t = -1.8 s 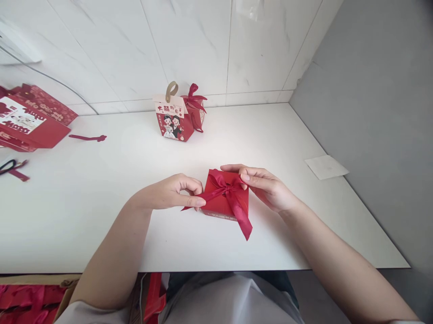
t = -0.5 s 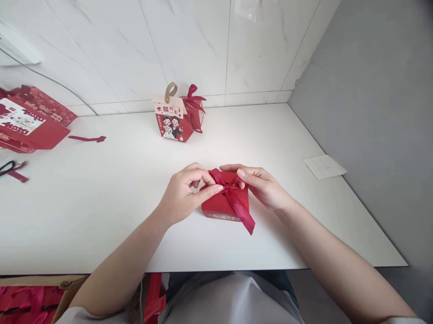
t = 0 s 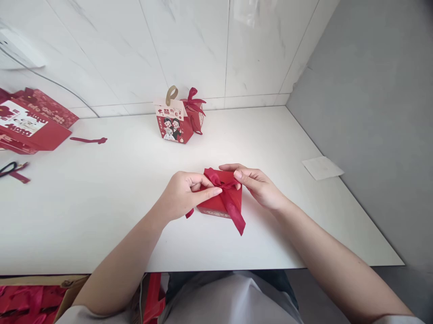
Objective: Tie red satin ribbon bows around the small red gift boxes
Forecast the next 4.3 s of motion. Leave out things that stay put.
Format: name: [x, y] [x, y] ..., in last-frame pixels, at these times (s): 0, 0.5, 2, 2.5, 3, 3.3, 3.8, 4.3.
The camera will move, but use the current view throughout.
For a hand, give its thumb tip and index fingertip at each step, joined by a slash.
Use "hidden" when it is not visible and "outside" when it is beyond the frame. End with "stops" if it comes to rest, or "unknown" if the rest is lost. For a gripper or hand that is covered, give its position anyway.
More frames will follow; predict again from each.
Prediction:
left hand: [219, 188]/[214, 194] [214, 189]/[217, 191] [214, 198]/[215, 195] [216, 190]/[211, 190] [219, 192]/[214, 192] [210, 189]/[217, 192] [200, 199]/[214, 199] [188, 205]/[198, 211]
right hand: [235, 172]/[239, 191] [236, 170]/[240, 190] [236, 192]/[233, 188] [230, 183]/[229, 185] [231, 182]/[230, 185] [232, 185]/[235, 190] [243, 178]/[243, 192] [239, 172]/[247, 193]

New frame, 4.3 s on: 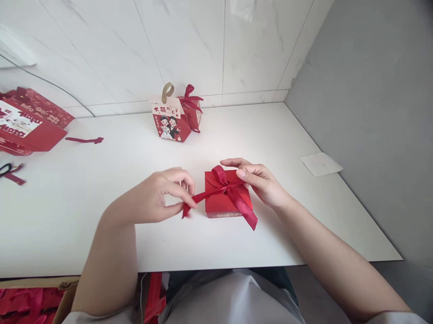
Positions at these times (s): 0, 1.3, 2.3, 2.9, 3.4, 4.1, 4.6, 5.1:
left hand: [186, 204]/[196, 210] [217, 191]/[210, 214] [211, 183]/[197, 198] [216, 190]/[194, 195] [213, 195]/[195, 201] [214, 189]/[220, 177] [218, 182]/[210, 197] [215, 180]/[207, 196]
right hand: [237, 170]/[246, 191] [243, 179]/[249, 185] [242, 176]/[241, 182] [239, 173]/[242, 181] [238, 169]/[234, 166] [236, 177]/[227, 174] [240, 176]/[241, 180] [243, 176]/[245, 184]

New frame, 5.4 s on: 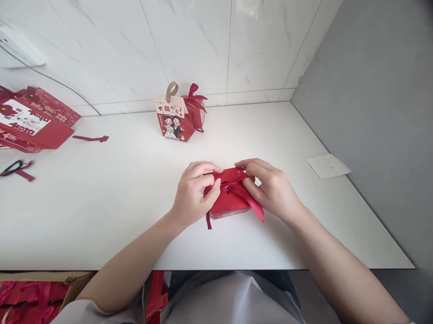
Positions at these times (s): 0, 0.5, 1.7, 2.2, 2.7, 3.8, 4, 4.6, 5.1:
small red gift box with satin ribbon bow: [229, 193] [229, 190] [227, 191] [225, 196] [223, 197] [223, 198] [226, 199] [220, 197] [218, 194]
left hand: [217, 181]/[210, 197] [214, 178]/[208, 192] [219, 176]/[216, 191] [228, 189]/[214, 192] [224, 190]/[211, 194] [225, 191]/[215, 197] [224, 186]/[208, 194] [212, 174]/[199, 187] [208, 169]/[195, 185]
right hand: [249, 177]/[250, 185] [250, 176]/[252, 186] [245, 174]/[241, 179] [241, 175]/[231, 174] [239, 179]/[226, 175] [243, 179]/[229, 176] [242, 178]/[232, 173] [244, 198]/[256, 215] [247, 196]/[262, 206]

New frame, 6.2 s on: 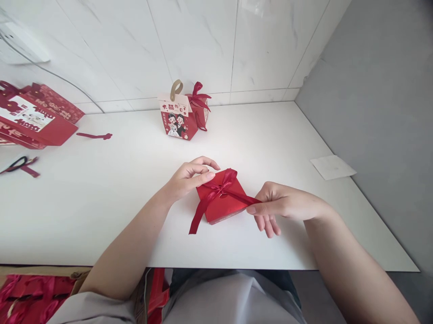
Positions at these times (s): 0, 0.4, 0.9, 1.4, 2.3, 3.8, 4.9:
small red gift box with satin ribbon bow: [223, 195] [225, 197] [224, 197] [222, 197] [233, 201] [229, 197] [228, 196]
left hand: [216, 173]/[205, 189] [216, 175]/[202, 190] [216, 171]/[212, 189] [219, 189]/[199, 186] [232, 199]/[209, 194] [223, 191]/[225, 191] [214, 176]/[218, 175]
right hand: [248, 215]/[262, 231] [252, 219]/[267, 236] [250, 212]/[267, 235] [254, 174]/[249, 175] [241, 178]/[230, 175] [246, 179]/[232, 177] [246, 177]/[236, 173]

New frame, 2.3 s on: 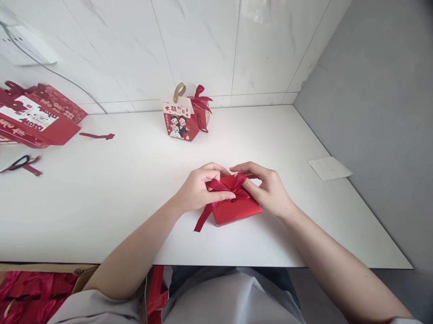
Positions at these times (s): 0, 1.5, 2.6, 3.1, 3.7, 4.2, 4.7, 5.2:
small red gift box with satin ribbon bow: [233, 199] [230, 195] [229, 195] [230, 188] stops
left hand: [233, 197]/[211, 193] [224, 190]/[226, 189] [216, 175]/[219, 174] [213, 168]/[220, 172] [208, 169]/[218, 170] stops
right hand: [242, 177]/[231, 174] [246, 178]/[233, 176] [246, 176]/[237, 172] [245, 170]/[238, 165] [249, 177]/[247, 166] [244, 186]/[237, 182] [245, 185]/[236, 186] [245, 184]/[238, 185]

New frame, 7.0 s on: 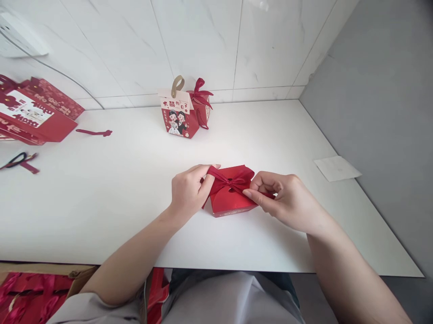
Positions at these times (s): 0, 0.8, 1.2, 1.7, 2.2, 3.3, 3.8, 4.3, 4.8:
small red gift box with satin ribbon bow: [231, 190] [227, 189] [227, 188] [226, 187] [227, 188] [214, 189] stops
left hand: [210, 172]/[220, 173] [210, 167]/[216, 176] [209, 167]/[215, 176] [208, 167]/[215, 176] [209, 169]/[214, 176] [210, 178]/[213, 176] [209, 177]/[212, 178] [210, 177]/[211, 179] [203, 176]/[209, 172]
right hand: [247, 191]/[258, 200] [245, 195]/[250, 196] [245, 195]/[248, 193] [244, 218]/[230, 225] [264, 249]/[256, 256] [238, 209]/[226, 195] [237, 202]/[226, 202] [233, 206]/[226, 207] [249, 194]/[237, 194]

